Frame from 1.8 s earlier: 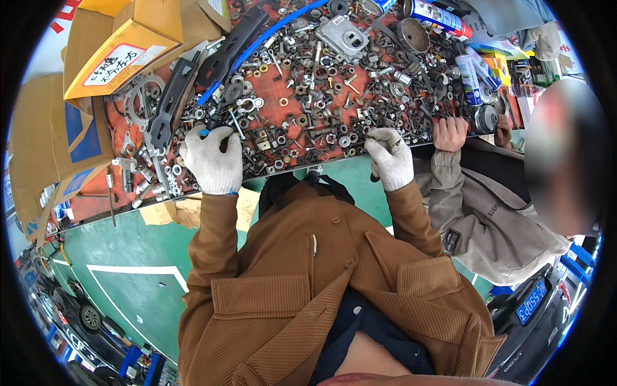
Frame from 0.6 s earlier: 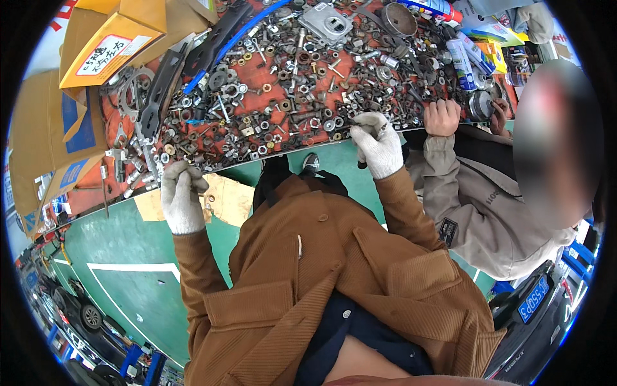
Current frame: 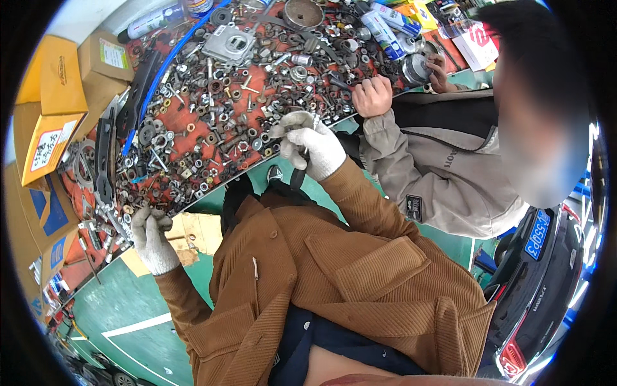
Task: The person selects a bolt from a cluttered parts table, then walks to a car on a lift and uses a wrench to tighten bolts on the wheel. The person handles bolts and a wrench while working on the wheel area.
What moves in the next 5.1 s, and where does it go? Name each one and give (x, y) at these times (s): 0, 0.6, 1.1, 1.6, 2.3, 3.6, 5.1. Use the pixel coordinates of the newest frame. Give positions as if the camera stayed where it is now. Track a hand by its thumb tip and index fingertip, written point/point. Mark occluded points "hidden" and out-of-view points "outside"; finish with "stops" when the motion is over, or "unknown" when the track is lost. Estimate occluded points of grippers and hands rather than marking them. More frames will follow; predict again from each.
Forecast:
ratchet wrench with black handle: (303, 159) (294, 167) (284, 156) (276, 172) (238, 200) (266, 162) (262, 165)
long black plastic bracket: (104, 156) (104, 156) (104, 156) (104, 156) (104, 156) (104, 156) (102, 129)
left hand: (148, 219)/(147, 207) (147, 215)/(146, 204) (151, 217)/(148, 207) (156, 238)/(154, 229) (225, 229)/(210, 194) (202, 182)/(186, 159) (110, 151)/(89, 131)
right hand: (293, 133)/(284, 122) (287, 139)/(265, 126) (261, 147)/(257, 136) (252, 162)/(251, 150) (224, 219)/(223, 209) (243, 177)/(245, 169) (243, 178)/(243, 170)

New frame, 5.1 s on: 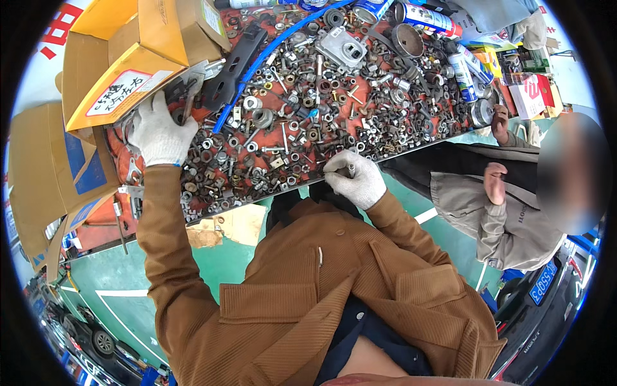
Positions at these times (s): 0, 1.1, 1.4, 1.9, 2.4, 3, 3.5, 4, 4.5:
long black plastic bracket: (175, 92) (137, 135) stops
long black plastic bracket: (232, 68) (232, 68) (232, 68) (232, 68) (244, 57) (171, 138) (167, 150) stops
left hand: (181, 117)/(159, 89) (241, 94)/(219, 83) (172, 132)/(170, 126) (164, 140)/(162, 136) (254, 94)/(239, 72) (161, 153)/(152, 136) (251, 83)/(250, 79) (239, 87)/(238, 81) (406, 131)/(407, 125)

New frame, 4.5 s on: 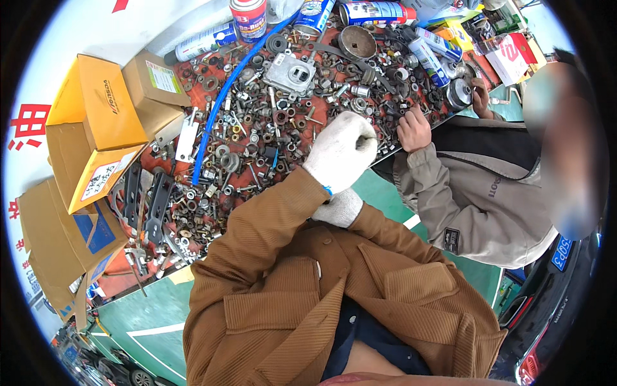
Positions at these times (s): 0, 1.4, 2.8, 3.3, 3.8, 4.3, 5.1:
left hand: (370, 141)/(369, 135) (225, 197)/(210, 175) (171, 186)/(169, 177) (199, 218)/(194, 211) (192, 194)/(183, 181) (208, 174)/(213, 167) (256, 150)/(247, 122)
right hand: (308, 211)/(301, 192) (307, 213)/(305, 207) (306, 209)/(306, 202) (307, 208)/(307, 201) (310, 206)/(307, 200) (303, 206)/(302, 199) (302, 207)/(301, 200)

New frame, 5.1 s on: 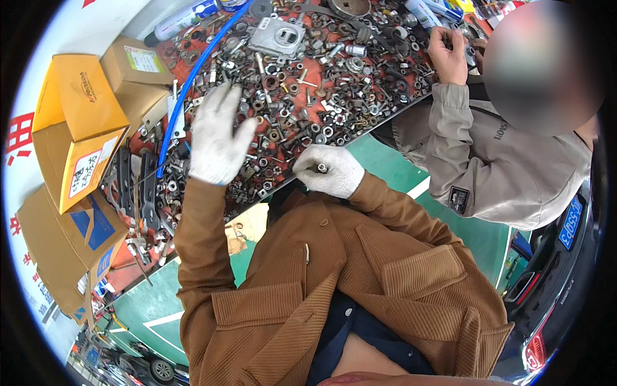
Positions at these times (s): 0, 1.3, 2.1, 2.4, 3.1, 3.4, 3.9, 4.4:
ratchet wrench with black handle: (320, 168) (315, 174) (320, 172) (320, 171) (314, 172) (313, 174) (312, 173) (323, 151)
square silver metal module: (277, 38) (277, 38) (277, 38) (276, 32) (195, 111) (198, 120) stops
left hand: (247, 120)/(235, 90) (224, 154)/(211, 118) (288, 140)/(264, 100) (309, 58)/(297, 18) (235, 105)/(217, 79) (309, 94)/(287, 52) (293, 132)/(276, 92) (293, 135)/(278, 95)

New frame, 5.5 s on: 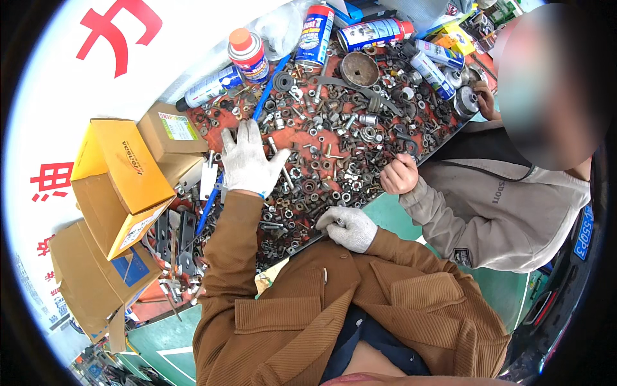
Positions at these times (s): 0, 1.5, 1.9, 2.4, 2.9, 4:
ratchet wrench with black handle: (337, 223) (330, 225) (328, 226) (335, 224) (365, 226) (341, 230)
left hand: (283, 151)/(248, 121) (310, 114)/(295, 81) (288, 136)/(266, 104) (318, 165)/(311, 129) (358, 195)/(359, 161) (314, 230)/(311, 207)
right hand: (327, 231)/(319, 226) (325, 232)/(315, 228) (325, 234)/(315, 229) (329, 232)/(319, 228) (357, 232)/(348, 227) (335, 237)/(336, 200)

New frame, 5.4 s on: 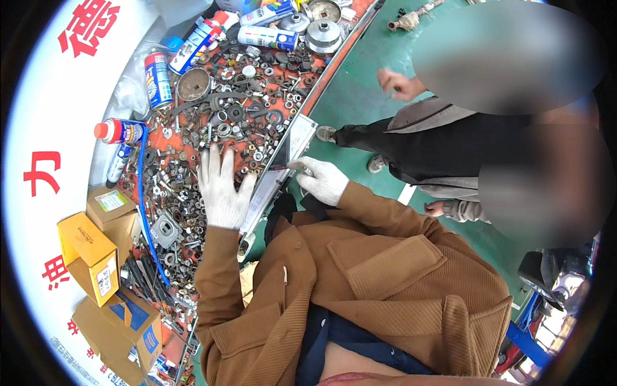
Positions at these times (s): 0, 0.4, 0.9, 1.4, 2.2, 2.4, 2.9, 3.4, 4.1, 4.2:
ratchet wrench with black handle: (304, 173) (315, 180) (310, 173) (320, 177) (321, 184) (315, 183) (316, 186) (319, 184) (357, 175) (357, 170)
rusty round metal cup: (194, 85) (194, 85) (194, 85) (194, 85) (165, 134) (169, 126) stops
dark rubber belt strip: (205, 100) (205, 100) (189, 106) (206, 145) (177, 142) stops
left hand: (251, 175)/(228, 150) (246, 173)/(241, 147) (246, 117)/(229, 82) (217, 152)/(207, 139) (175, 150)/(169, 138) (195, 132)/(192, 124) (229, 124)/(227, 122) (266, 91)/(253, 64) (240, 92)/(213, 75) (249, 94)/(221, 71)
right hand: (301, 178)/(293, 169) (316, 184)/(310, 176) (311, 177)/(305, 168) (317, 180)/(314, 172) (316, 185)/(312, 178) (311, 185)/(308, 179) (314, 189)/(311, 181) (321, 188)/(317, 179) (354, 179)/(349, 172) (354, 173)/(348, 165)

